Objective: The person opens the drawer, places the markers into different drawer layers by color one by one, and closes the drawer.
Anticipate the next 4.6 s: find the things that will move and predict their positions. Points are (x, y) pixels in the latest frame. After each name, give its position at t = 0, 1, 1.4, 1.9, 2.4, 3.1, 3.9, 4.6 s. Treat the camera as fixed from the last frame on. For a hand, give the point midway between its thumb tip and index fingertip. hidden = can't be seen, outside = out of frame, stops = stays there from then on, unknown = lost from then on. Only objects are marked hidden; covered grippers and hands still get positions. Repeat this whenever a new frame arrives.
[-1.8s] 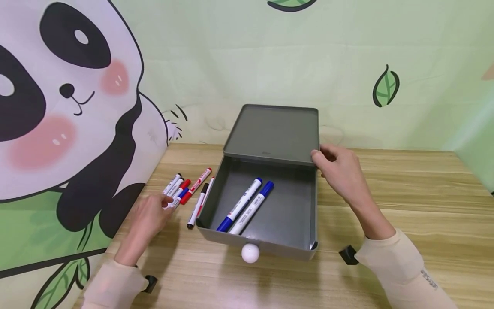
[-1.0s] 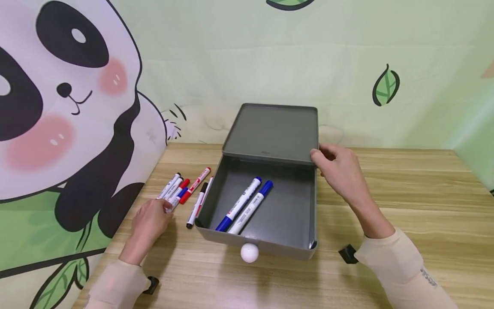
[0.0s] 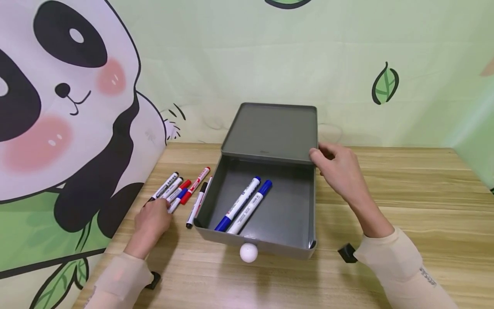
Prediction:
white marker with blue cap: (176, 202) (172, 194) (170, 184) (167, 172) (171, 164) (201, 161) (222, 176) (231, 201)
left hand: (172, 209) (168, 201) (168, 193) (167, 182) (171, 175) (203, 175) (219, 186) (221, 187)

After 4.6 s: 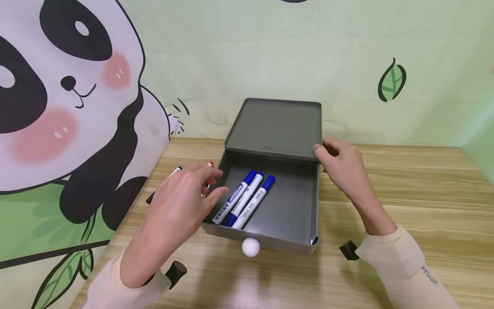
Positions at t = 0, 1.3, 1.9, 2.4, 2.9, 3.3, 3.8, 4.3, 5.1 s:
dark gray drawer with white knob: (263, 201) (263, 201) (264, 200) (263, 200) (264, 199) (265, 193) (267, 187) (269, 180) (270, 171)
left hand: (224, 182) (243, 229) (251, 246) (254, 246) (255, 240) (257, 230) (260, 220) (263, 203) (264, 182)

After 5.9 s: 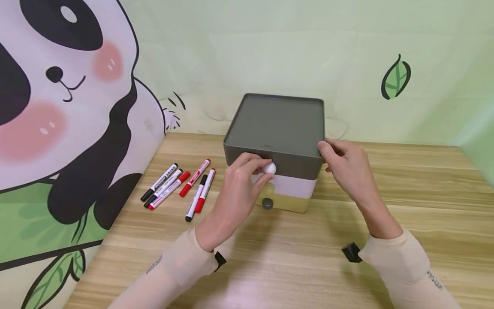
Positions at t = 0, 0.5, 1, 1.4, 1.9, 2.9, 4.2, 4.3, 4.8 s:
white drawer with yellow knob: (274, 184) (274, 184) (274, 184) (272, 185) (272, 185) (271, 187) (267, 201) (267, 202) (265, 206)
left hand: (268, 168) (267, 168) (261, 182) (264, 185) (267, 186) (265, 191) (258, 218) (258, 220) (256, 229)

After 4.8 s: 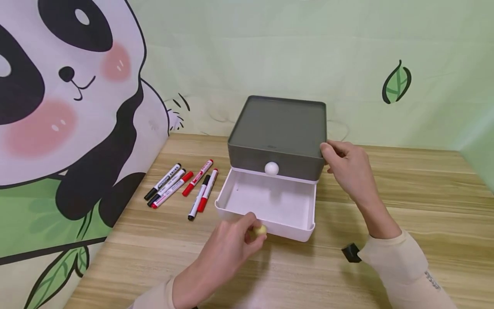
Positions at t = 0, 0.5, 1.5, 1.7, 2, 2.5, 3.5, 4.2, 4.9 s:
white drawer with yellow knob: (268, 205) (267, 212) (267, 219) stops
left hand: (258, 228) (255, 240) (256, 259) (258, 261) (259, 261) (258, 260) (219, 217) (194, 189) (193, 178)

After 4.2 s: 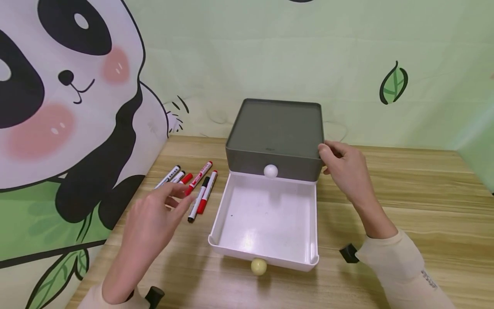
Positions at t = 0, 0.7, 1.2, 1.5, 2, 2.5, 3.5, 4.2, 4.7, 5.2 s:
white marker with black cap: (198, 199) (198, 199) (198, 199) (198, 199) (199, 198) (197, 198) (192, 189) (191, 186) (200, 192) (215, 200)
left hand: (193, 190) (192, 180) (197, 186) (197, 189) (196, 194) (196, 195) (190, 193) (190, 189) (200, 196) (213, 204)

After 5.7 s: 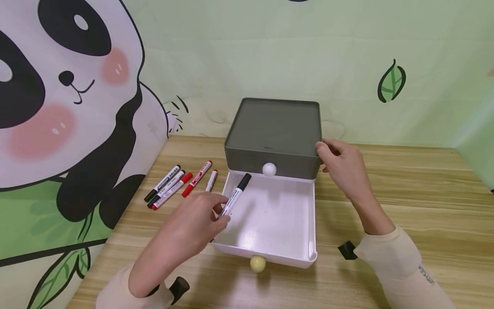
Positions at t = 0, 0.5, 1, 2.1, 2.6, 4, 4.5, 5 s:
white marker with black cap: (230, 205) (235, 207) (236, 216) stops
left hand: (229, 208) (235, 210) (234, 204) (180, 167) (167, 166) (163, 175) (164, 177) (165, 179)

